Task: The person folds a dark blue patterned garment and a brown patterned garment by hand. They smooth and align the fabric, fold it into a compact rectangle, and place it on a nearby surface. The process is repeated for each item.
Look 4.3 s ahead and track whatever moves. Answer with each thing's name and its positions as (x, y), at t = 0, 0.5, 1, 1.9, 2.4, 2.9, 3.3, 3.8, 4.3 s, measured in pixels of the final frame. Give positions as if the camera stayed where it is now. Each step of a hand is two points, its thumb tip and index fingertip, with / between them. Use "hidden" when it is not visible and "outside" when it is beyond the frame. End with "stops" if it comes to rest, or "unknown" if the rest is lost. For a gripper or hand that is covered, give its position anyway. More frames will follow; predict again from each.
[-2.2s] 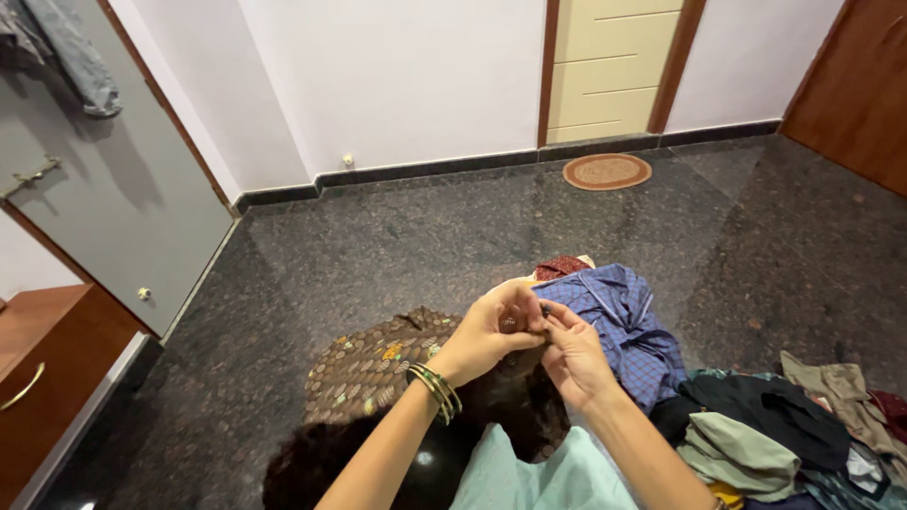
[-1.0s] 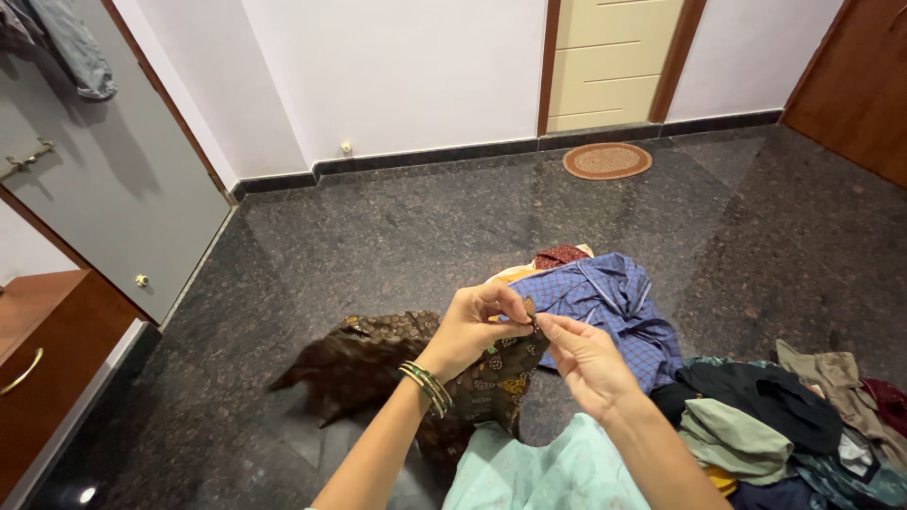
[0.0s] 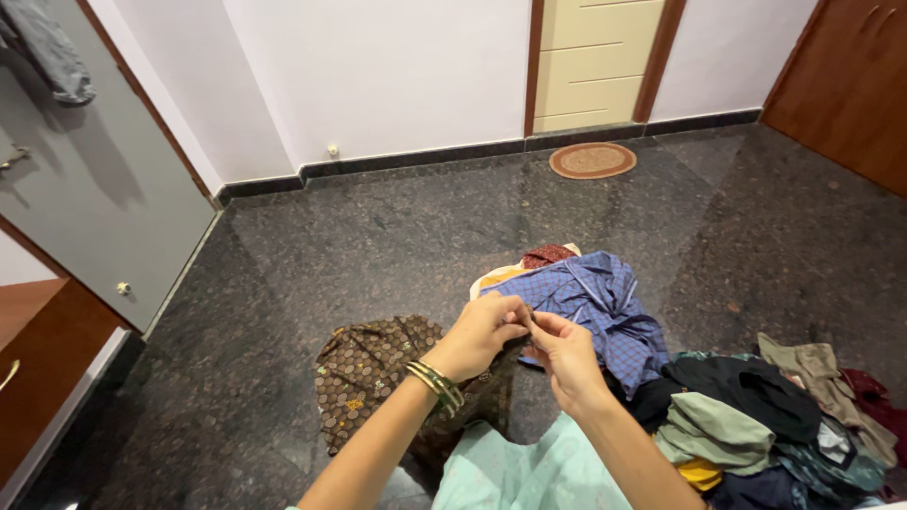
brown patterned garment: (390, 371) (395, 365) (386, 357) (467, 387) (460, 383) (466, 363) (440, 337) (457, 338) (433, 344)
left hand: (522, 331)/(523, 325) (530, 322)/(530, 317) (526, 323)/(522, 319) (524, 326)/(524, 313) (514, 314)/(516, 309) (527, 226)/(531, 221) (430, 176)/(437, 172) (355, 183)/(357, 178) (362, 215)/(361, 212)
right hand: (530, 323)/(519, 317) (522, 333)/(515, 321) (535, 329)/(529, 315) (529, 341)/(521, 326) (522, 322)/(527, 313) (495, 334)/(491, 320) (512, 324)/(509, 319) (552, 326)/(549, 324) (559, 318)/(559, 310)

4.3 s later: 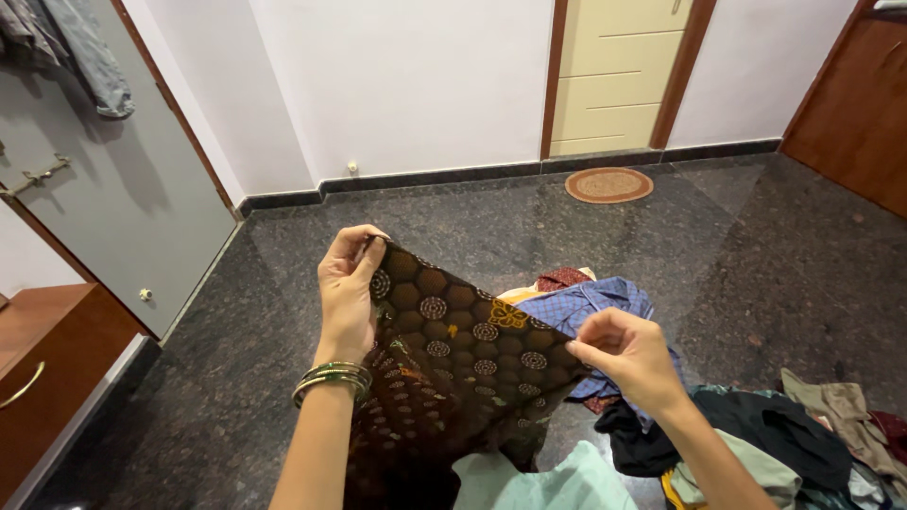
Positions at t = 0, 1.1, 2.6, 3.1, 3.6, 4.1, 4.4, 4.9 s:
brown patterned garment: (446, 371) (474, 429) (467, 414) (464, 407) (443, 382) (441, 372) (497, 347) (483, 395)
left hand: (382, 240)/(381, 238) (533, 361)/(518, 343) (493, 291)/(494, 286) (484, 281)/(485, 277) (393, 251)/(399, 251) (383, 240)/(390, 243) (393, 246)/(400, 245) (507, 327)/(514, 304)
right hand: (575, 348)/(575, 340) (530, 346)/(524, 342) (506, 390)/(530, 360) (502, 396)/(510, 390) (549, 363)/(549, 357) (557, 341)/(551, 334) (672, 239)/(666, 251) (521, 323)/(519, 319)

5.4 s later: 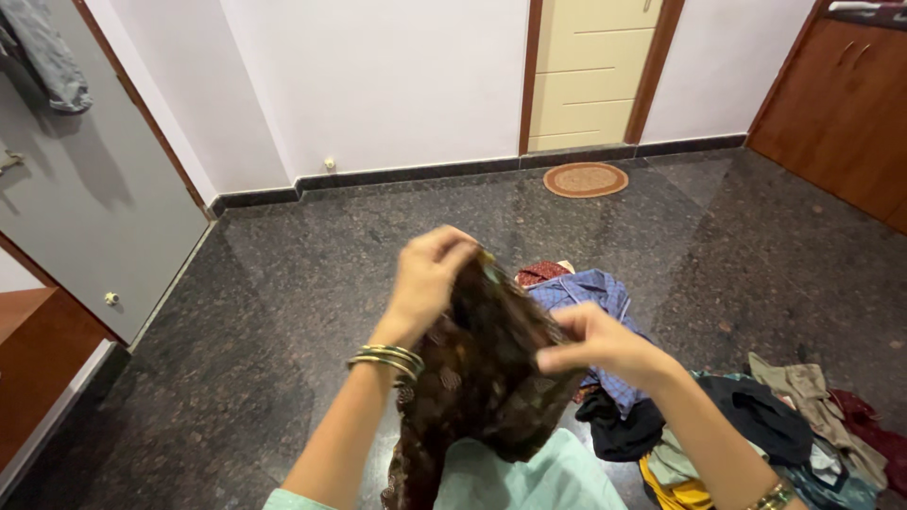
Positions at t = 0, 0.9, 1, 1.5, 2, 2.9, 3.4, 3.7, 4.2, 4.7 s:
brown patterned garment: (489, 366) (472, 369) (473, 375) (489, 386) (485, 382) (478, 384) (471, 379) (458, 373) (489, 376) (504, 374)
left hand: (471, 247)/(473, 250) (441, 311)/(445, 314) (447, 318)/(450, 320) (445, 324)/(449, 325) (441, 323)/(446, 324) (432, 310)/(433, 311) (422, 294)/(424, 294) (415, 296)/(415, 296) (465, 285)/(463, 259) (507, 280)/(504, 277)
right hand: (547, 365)/(540, 355) (662, 443)/(655, 425) (640, 468)/(641, 454) (574, 446)/(578, 426) (597, 422)/(597, 410) (596, 413)/(605, 407) (620, 383)/(628, 380) (609, 369)/(622, 369) (553, 335)/(546, 341) (554, 345)/(537, 323)

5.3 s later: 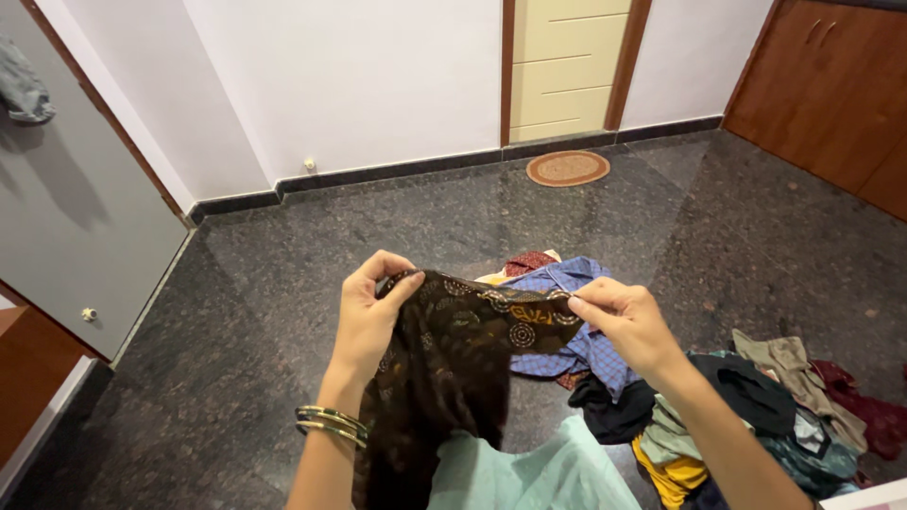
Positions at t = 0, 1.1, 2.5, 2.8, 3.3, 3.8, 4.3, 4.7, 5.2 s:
brown patterned garment: (442, 361) (453, 362) (517, 405) (520, 421) (522, 429) (525, 424) (521, 417) (455, 415) (506, 363)
left hand: (419, 276)/(416, 278) (401, 267)/(397, 270) (486, 292)/(511, 304) (519, 330)/(521, 319) (545, 341)/(529, 319) (555, 357)/(537, 344) (536, 364)/(519, 355) (537, 368)/(534, 357) (530, 287)/(525, 269)
right hand: (573, 306)/(566, 306) (580, 360)/(588, 345) (537, 363)/(553, 356) (553, 368)/(565, 364) (559, 372)/(571, 374) (566, 372)/(576, 374) (554, 370)/(574, 369) (550, 367)/(568, 361) (503, 403)/(503, 378)

